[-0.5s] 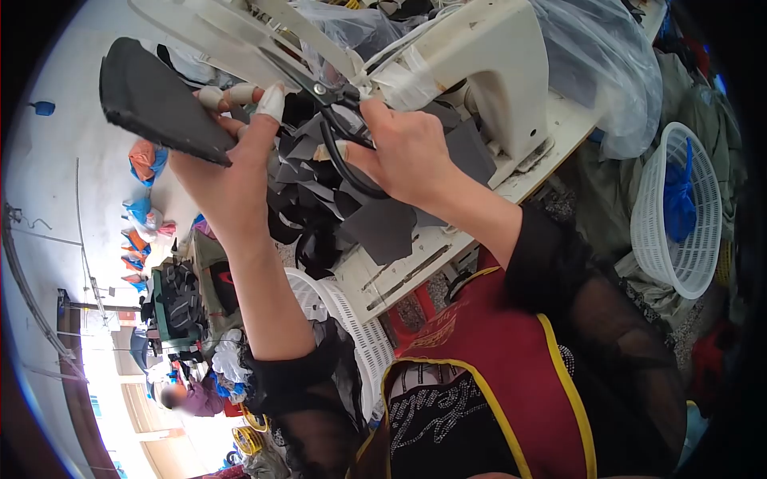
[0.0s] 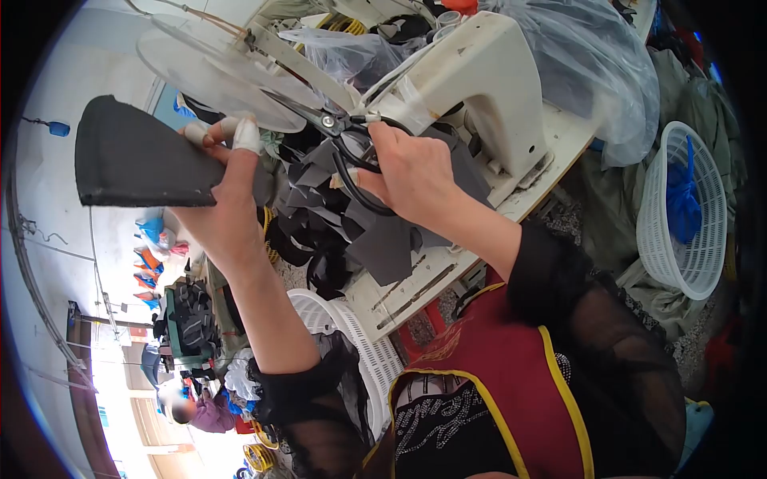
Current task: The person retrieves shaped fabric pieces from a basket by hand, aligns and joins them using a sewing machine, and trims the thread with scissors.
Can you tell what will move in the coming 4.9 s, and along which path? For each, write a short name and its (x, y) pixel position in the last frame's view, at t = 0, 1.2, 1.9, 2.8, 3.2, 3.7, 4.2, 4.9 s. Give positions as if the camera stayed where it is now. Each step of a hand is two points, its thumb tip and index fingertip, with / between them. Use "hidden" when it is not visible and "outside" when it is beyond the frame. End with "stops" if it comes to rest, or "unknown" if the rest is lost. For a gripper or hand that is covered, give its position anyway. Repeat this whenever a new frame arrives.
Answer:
black scissors: (340, 134) (354, 158) (567, 127) (557, 132) stops
dark gray shaped fabric piece: (146, 158) (128, 153) (276, 288) (482, 245) (475, 209) (471, 203) (460, 200) (467, 160)
left hand: (252, 135)/(204, 132) (235, 121)/(185, 119) (289, 255)/(301, 245) (368, 264)/(379, 245) (362, 206)/(372, 222) (389, 217)/(398, 219) (368, 184)/(374, 194) (328, 253)/(338, 248)
right hand: (359, 172)/(381, 144) (363, 185)/(388, 166) (571, 138)/(583, 134) (420, 232)/(437, 236) (423, 158)/(421, 170) (428, 188)/(437, 198) (408, 147)/(416, 154) (484, 122)/(475, 123)

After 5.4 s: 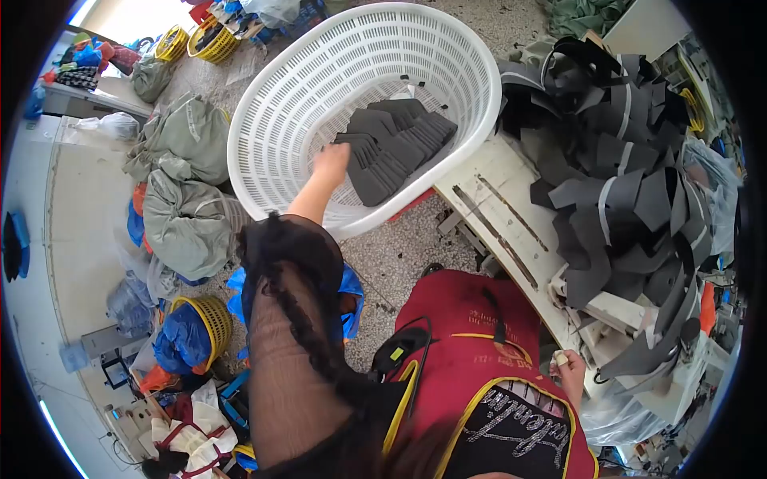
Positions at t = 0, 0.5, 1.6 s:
stack of dark gray fabric pieces: (369, 170) (358, 181) (540, 235)
left hand: (338, 171)/(344, 150) (347, 169)/(355, 156) (550, 302)/(549, 269)
right hand: (560, 355)/(558, 357) (536, 367)/(536, 365) (613, 300)/(607, 285)

